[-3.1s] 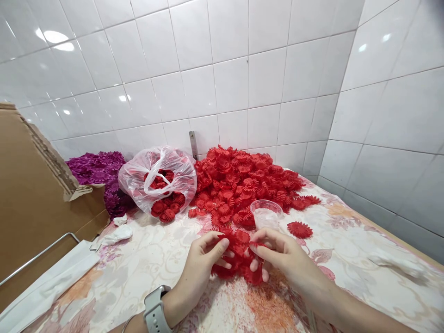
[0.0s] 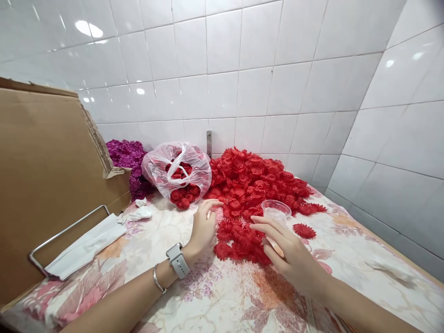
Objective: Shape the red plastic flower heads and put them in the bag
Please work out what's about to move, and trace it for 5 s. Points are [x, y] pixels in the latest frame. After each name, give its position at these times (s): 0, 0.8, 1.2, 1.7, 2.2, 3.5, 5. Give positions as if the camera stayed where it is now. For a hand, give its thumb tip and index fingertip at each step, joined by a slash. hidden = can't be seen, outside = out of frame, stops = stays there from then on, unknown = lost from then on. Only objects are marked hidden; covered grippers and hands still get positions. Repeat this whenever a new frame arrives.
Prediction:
small red plastic flower head: hidden hidden [181, 203] [199, 210] [227, 221] [212, 211] [215, 218]
left hand: [214, 214]/[225, 207] [208, 204]/[216, 203] [217, 205]/[217, 202] [207, 197]/[220, 205] [225, 205]/[234, 220] [213, 198]/[219, 203] [217, 208]/[221, 210]
right hand: [268, 242]/[248, 231] [216, 200]/[216, 195] [180, 208]/[180, 203] [212, 194]/[216, 186] [243, 228]/[240, 214] [258, 254]/[249, 257] unknown

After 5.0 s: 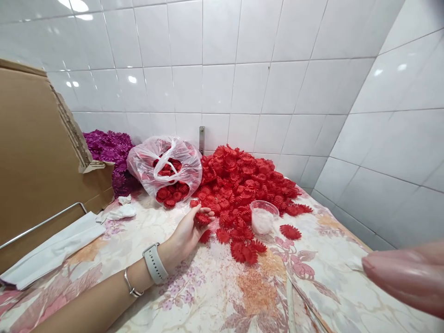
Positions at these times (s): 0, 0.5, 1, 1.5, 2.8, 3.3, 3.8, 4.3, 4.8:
small red plastic flower head: [202, 219] [203, 218] [200, 219] [196, 218] [192, 217] [197, 223] [209, 216] [195, 210] [216, 223]
left hand: [204, 209]/[208, 211] [205, 206]/[208, 206] [201, 200]/[205, 212] [201, 204]/[199, 219] [192, 200]/[194, 208] [199, 200]/[202, 215] [213, 206]/[215, 210] [196, 200]/[193, 222] [214, 210]/[224, 212]

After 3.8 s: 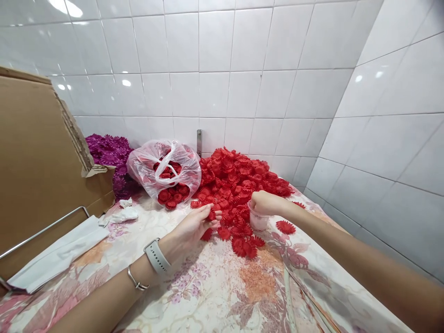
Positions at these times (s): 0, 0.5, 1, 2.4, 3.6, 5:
small red plastic flower head: [211, 215] [197, 210] [217, 221] [233, 228] [224, 221] hidden
left hand: [215, 205]/[216, 209] [198, 200]/[196, 221] [215, 209]/[225, 210] [235, 225]/[234, 242] [227, 213]/[229, 225] [220, 210]/[221, 221]
right hand: [246, 210]/[245, 206] [250, 210]/[249, 207] [242, 202]/[234, 208] [232, 231]/[225, 229] [234, 225]/[221, 224] [249, 213]/[247, 210]

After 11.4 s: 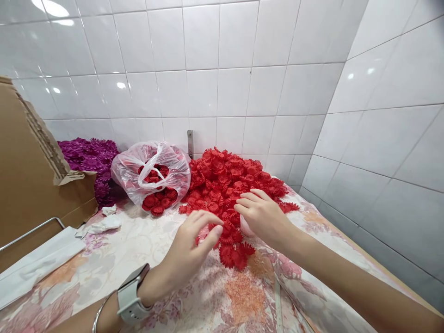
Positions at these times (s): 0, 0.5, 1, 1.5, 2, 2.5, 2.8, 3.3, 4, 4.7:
left hand: [224, 230]/[228, 236] [334, 249]/[304, 222] [254, 222]/[252, 215] [224, 252]/[228, 254] [225, 260]/[227, 262] [225, 257]/[226, 258] [227, 258]/[225, 258] [228, 263]/[224, 259] [225, 259]/[225, 259] [231, 263]/[232, 261]

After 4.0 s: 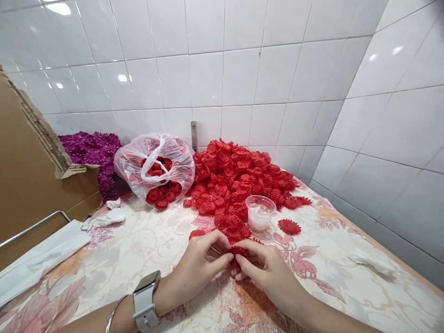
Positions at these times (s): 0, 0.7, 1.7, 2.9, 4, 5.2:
small red plastic flower head: [237, 253] [239, 251] [241, 260] [239, 248] [247, 245] [242, 254]
left hand: [233, 255]/[233, 256] [239, 260]/[240, 258] [235, 263]/[230, 264] [235, 248]/[230, 255] [222, 243]/[226, 243] [238, 260]/[242, 265]
right hand: [233, 256]/[227, 259] [233, 246]/[239, 259] [235, 261]/[236, 269] [237, 243]/[237, 253] [240, 241]/[234, 238] [241, 255]/[229, 255]

